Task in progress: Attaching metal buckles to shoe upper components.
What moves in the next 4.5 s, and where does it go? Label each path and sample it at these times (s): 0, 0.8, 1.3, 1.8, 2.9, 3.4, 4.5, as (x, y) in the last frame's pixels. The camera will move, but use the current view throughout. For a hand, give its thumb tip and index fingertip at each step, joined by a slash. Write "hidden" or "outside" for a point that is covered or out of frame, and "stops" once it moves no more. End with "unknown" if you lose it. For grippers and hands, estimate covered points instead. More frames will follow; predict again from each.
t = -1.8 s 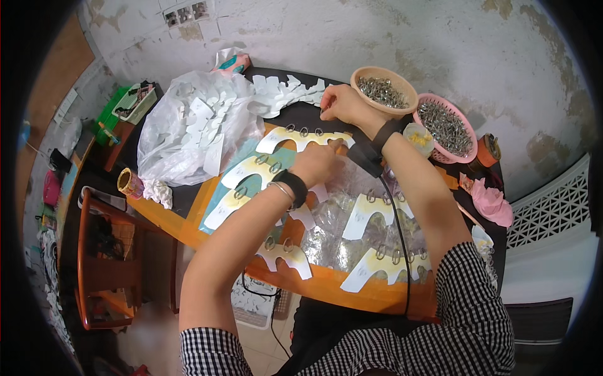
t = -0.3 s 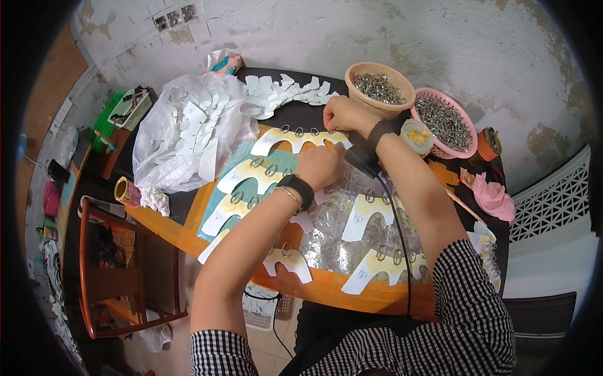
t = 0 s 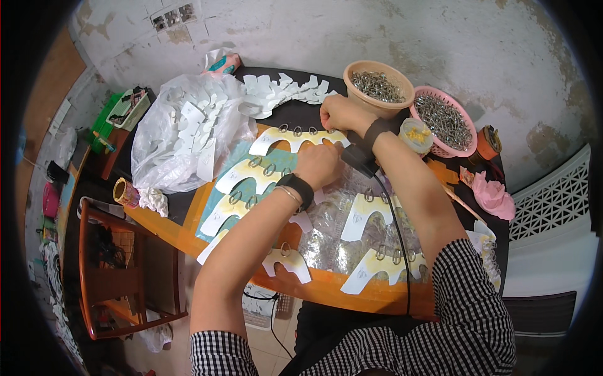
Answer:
left hand: (336, 164)/(338, 146) (337, 166)/(339, 145) (337, 162)/(337, 152) (338, 162)/(340, 144) (372, 283)/(378, 263) (349, 277)/(350, 262) (363, 274)/(368, 270)
right hand: (332, 126)/(328, 126) (330, 131)/(326, 126) (329, 132)/(327, 126) (326, 124)/(326, 123) (420, 177)/(401, 167) (404, 62)/(395, 60) (503, 213)/(504, 204)

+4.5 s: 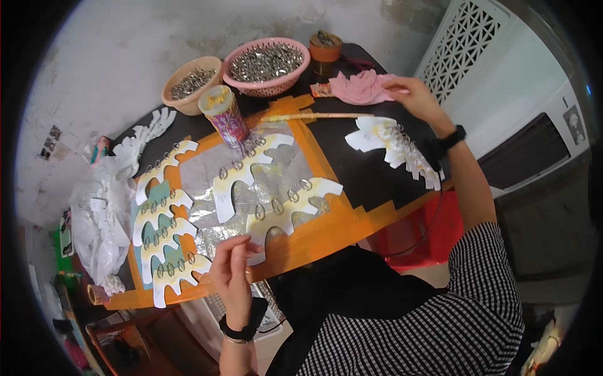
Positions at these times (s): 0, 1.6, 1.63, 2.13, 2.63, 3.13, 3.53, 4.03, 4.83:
pink cloth: (361, 87) (382, 92) (382, 92) (388, 92) (389, 87) (369, 92) (365, 105) stops
left hand: (236, 244)/(245, 237) (364, 96)/(366, 106) (364, 96)/(366, 106) (365, 93)/(366, 100) (362, 88)/(370, 95) (359, 114)/(362, 113) (226, 228)/(223, 222) (251, 240)/(241, 232) (234, 229)/(233, 214)
right hand: (389, 95)/(384, 86) (371, 99)/(360, 95) (370, 99)/(360, 96) (368, 99)/(365, 98) (363, 86)/(365, 86) (366, 76)/(372, 81) (373, 96)/(362, 82) (326, 177)/(316, 166) (326, 171)/(311, 155)

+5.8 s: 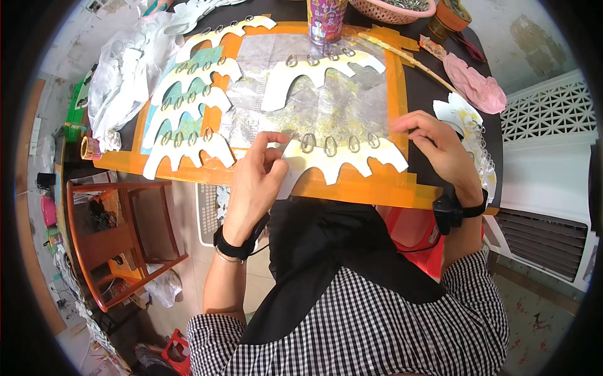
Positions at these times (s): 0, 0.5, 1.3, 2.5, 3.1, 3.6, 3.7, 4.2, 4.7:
white shoe upper piece with buckles: (339, 156) (341, 158) (338, 159) (321, 164) (315, 171) (309, 164) (309, 164) (304, 169) (304, 168)
left hand: (275, 165)/(283, 143) (279, 163)/(282, 139) (306, 153)/(290, 132) (305, 152)/(274, 112) (306, 161)/(290, 122) (299, 152)/(292, 100) (300, 153)/(291, 98) (297, 152)/(291, 104) (301, 154)/(305, 144)
right hand: (417, 139)/(400, 130) (331, 131)/(322, 118) (313, 137)/(306, 128) (316, 144)/(319, 138) (313, 149)/(318, 145) (311, 139)/(315, 135) (312, 141)/(315, 137) (308, 147)/(314, 143) (320, 154)/(320, 145)

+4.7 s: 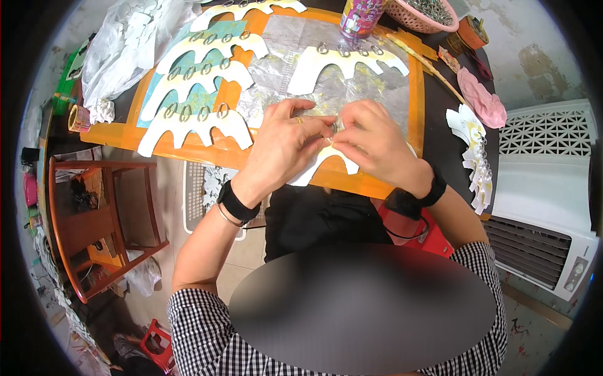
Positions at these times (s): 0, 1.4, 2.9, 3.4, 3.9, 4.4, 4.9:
left hand: (322, 143)/(328, 134) (322, 142)/(323, 110) (321, 144)/(328, 128) (320, 143)/(325, 135) (321, 141)/(324, 132) (324, 139)/(327, 133) (323, 142)/(321, 140)
right hand: (343, 145)/(345, 137) (337, 138)/(339, 132) (339, 141)/(342, 135) (347, 140)/(341, 129) (342, 141)/(344, 135) (351, 144)/(353, 138) (355, 148)/(353, 140)

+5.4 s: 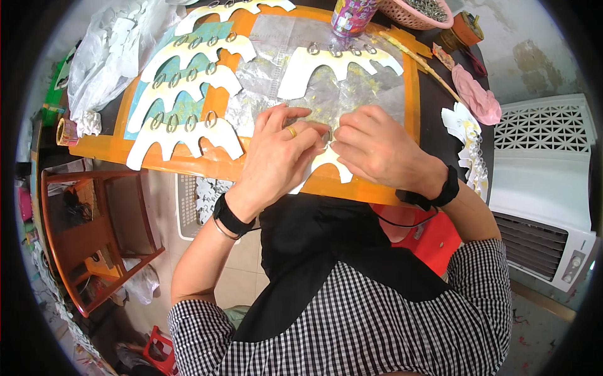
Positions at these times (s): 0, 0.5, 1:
right hand: (350, 156)/(348, 149) (346, 160)/(343, 150) (341, 156)/(330, 147)

